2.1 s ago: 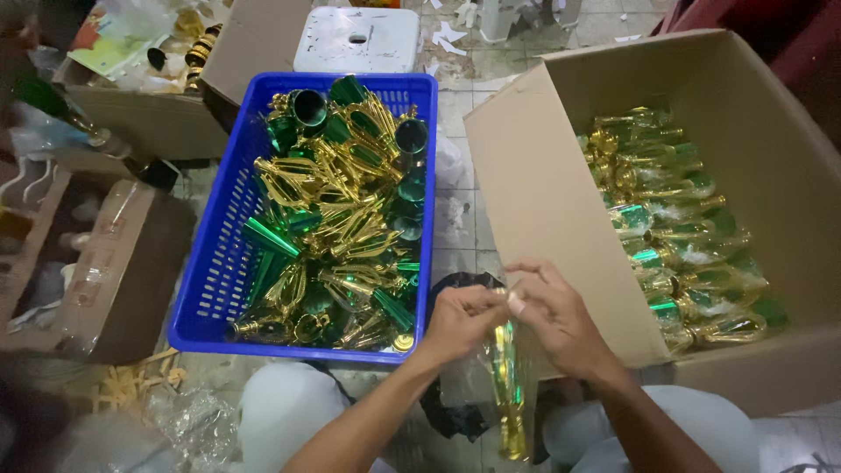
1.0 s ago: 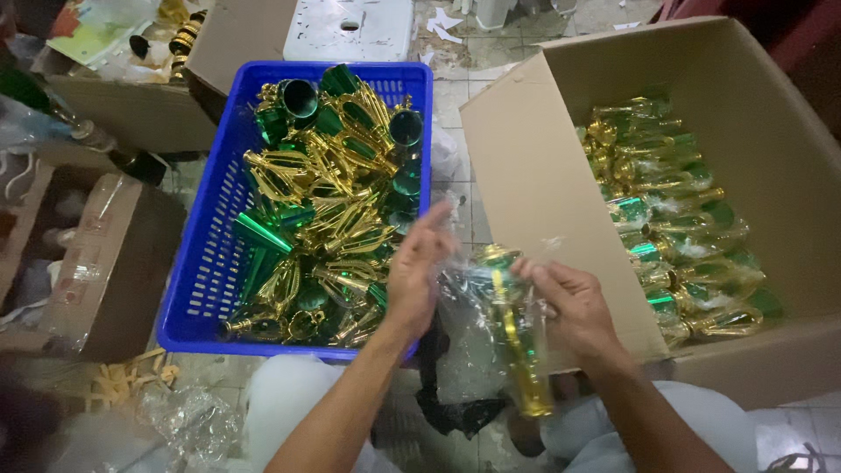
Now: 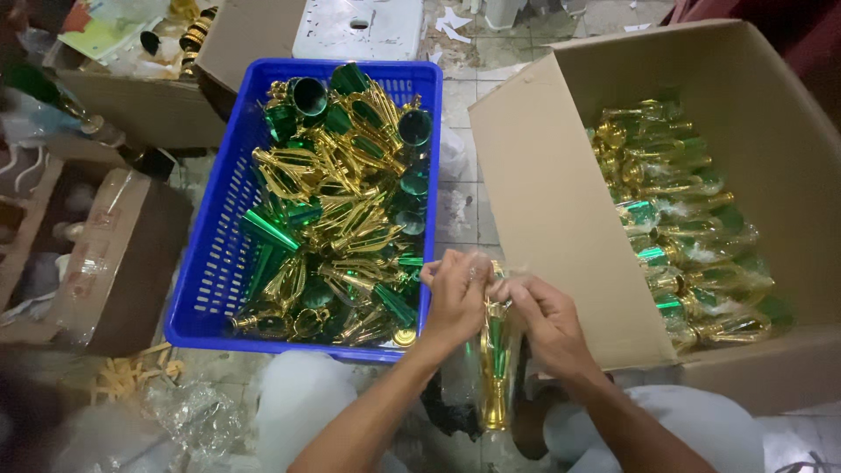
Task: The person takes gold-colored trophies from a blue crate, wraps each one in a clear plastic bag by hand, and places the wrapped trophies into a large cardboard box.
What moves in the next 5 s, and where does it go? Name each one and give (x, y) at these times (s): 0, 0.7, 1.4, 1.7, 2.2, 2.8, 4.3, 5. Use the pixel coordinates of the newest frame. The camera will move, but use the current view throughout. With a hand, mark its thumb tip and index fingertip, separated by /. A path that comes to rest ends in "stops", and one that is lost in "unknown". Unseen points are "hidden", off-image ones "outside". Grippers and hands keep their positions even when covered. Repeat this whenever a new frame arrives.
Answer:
green and gold trophy in clear plastic wrap: (495, 348) (503, 349) (476, 349) (476, 341) (461, 318) (452, 301) (484, 344) (498, 350)
left hand: (487, 262)/(489, 284) (487, 299)/(482, 297) (467, 300)/(467, 300) (461, 285)/(459, 290) (465, 314)/(466, 307) (459, 329)/(469, 314) (457, 309)/(463, 310) (486, 297)/(497, 293)
right hand: (515, 283)/(498, 296) (506, 284)/(494, 304) (475, 301)/(475, 322) (477, 310)/(470, 321) (473, 311)/(449, 292) (454, 335)/(443, 294) (479, 325)/(484, 338) (496, 304)/(481, 308)

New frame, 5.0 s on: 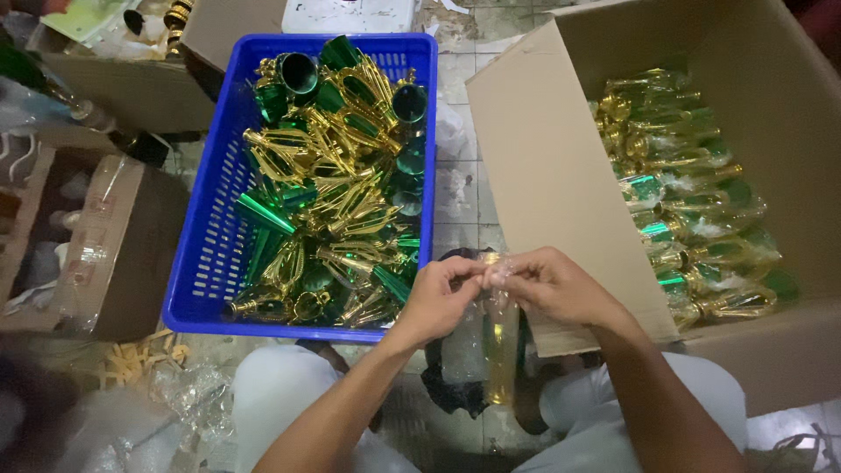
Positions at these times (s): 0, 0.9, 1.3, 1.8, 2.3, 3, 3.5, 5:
green and gold trophy in clear plastic wrap: (497, 331) (478, 303) (482, 283) (463, 286) (466, 284) (476, 308) (474, 317) (459, 282)
left hand: (484, 278)/(496, 274) (490, 286)/(488, 284) (477, 266)/(477, 265) (464, 275)/(467, 278) (458, 272)/(456, 274) (462, 270)/(467, 277) (471, 271)/(473, 282) (428, 257)/(432, 264)
right hand: (495, 285)/(479, 289) (490, 273)/(469, 270) (483, 278)/(497, 241) (471, 269)/(464, 264) (473, 265)/(464, 259) (490, 274)/(478, 270) (485, 296)/(476, 284) (466, 264)/(472, 259)

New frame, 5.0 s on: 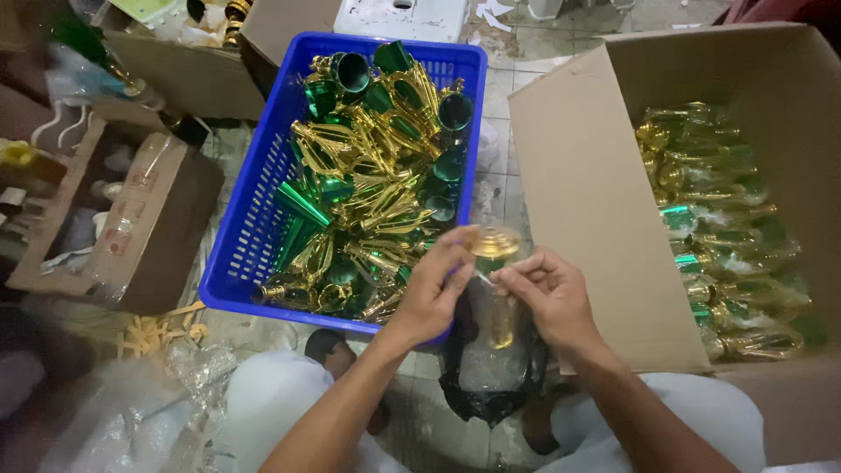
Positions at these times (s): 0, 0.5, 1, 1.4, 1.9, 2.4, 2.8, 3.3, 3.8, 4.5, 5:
green and gold trophy in clear plastic wrap: (498, 289) (477, 306) (484, 318) (488, 320) (500, 299) (485, 288) (494, 293) (507, 314) (504, 305) (496, 276) (505, 302)
left hand: (473, 260)/(474, 268) (453, 256)/(475, 258) (460, 243)/(462, 255) (478, 247)/(472, 261) (513, 287)/(504, 290) (510, 296)/(515, 293) (508, 278)/(510, 267) (495, 287)/(505, 283) (503, 276)/(500, 283) (499, 268)/(499, 272) (501, 268)/(496, 273)
right hand: (504, 272)/(509, 269) (490, 282)/(491, 272) (480, 304)/(486, 309) (500, 283)/(495, 296) (507, 291)/(511, 279) (496, 295)/(501, 300) (501, 285)/(503, 296) (513, 280)/(509, 286) (505, 287)/(523, 272) (504, 274)/(505, 267) (505, 283)/(495, 285)

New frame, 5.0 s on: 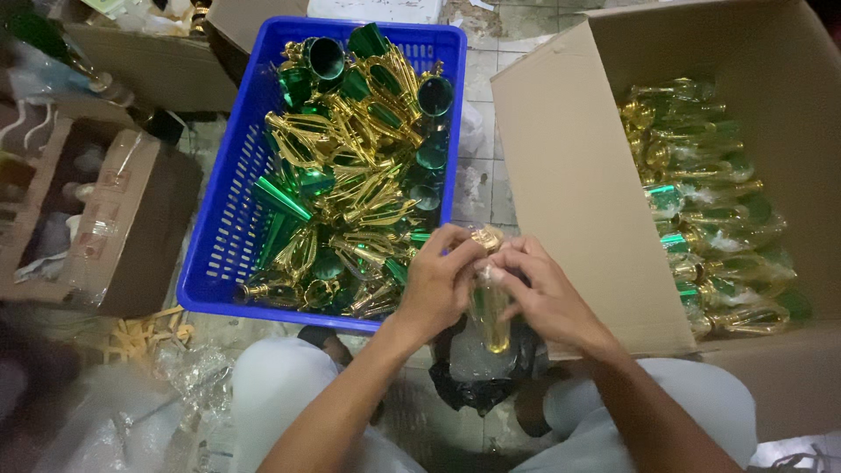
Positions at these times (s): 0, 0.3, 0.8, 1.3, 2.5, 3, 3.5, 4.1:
green and gold trophy in clear plastic wrap: (490, 292) (493, 290) (485, 277) (485, 275) (716, 168) (637, 181) (633, 175) (627, 184)
left hand: (484, 258)/(480, 263) (493, 262)/(486, 268) (476, 248)/(470, 254) (436, 215)/(450, 215) (438, 257)/(418, 222) unknown
right hand: (489, 273)/(480, 275) (486, 279)/(494, 274) (493, 267)/(493, 265) (500, 259)/(510, 252) (709, 191)/(723, 153) (602, 215)/(598, 183) (603, 199)/(604, 172) (666, 202)/(667, 198)

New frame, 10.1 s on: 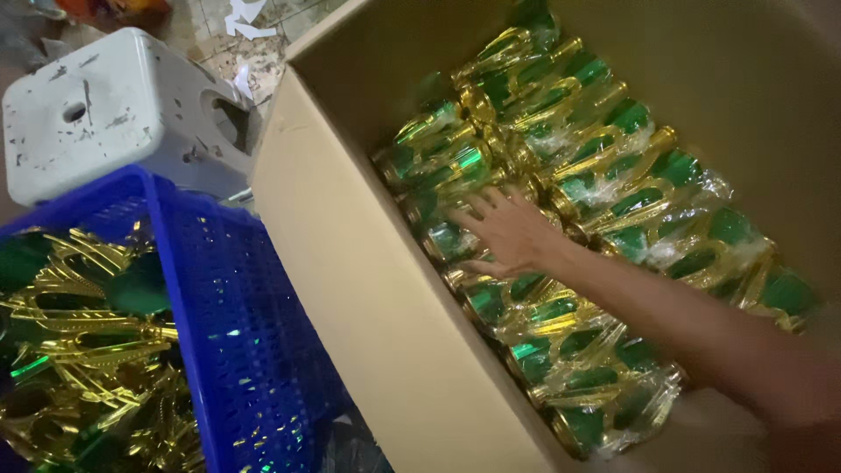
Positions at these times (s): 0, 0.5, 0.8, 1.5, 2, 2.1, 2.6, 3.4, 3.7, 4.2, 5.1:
green and gold trophy in clear plastic wrap: (467, 221) (474, 225) (484, 239) hidden hidden hidden hidden hidden hidden hidden hidden
empty clear plastic bag: hidden hidden hidden hidden (428, 440) (427, 434) (418, 467) outside outside outside (352, 469)
right hand: (459, 264)/(451, 213) (453, 300)/(436, 252) (500, 295)/(489, 251) outside outside outside outside outside outside outside outside

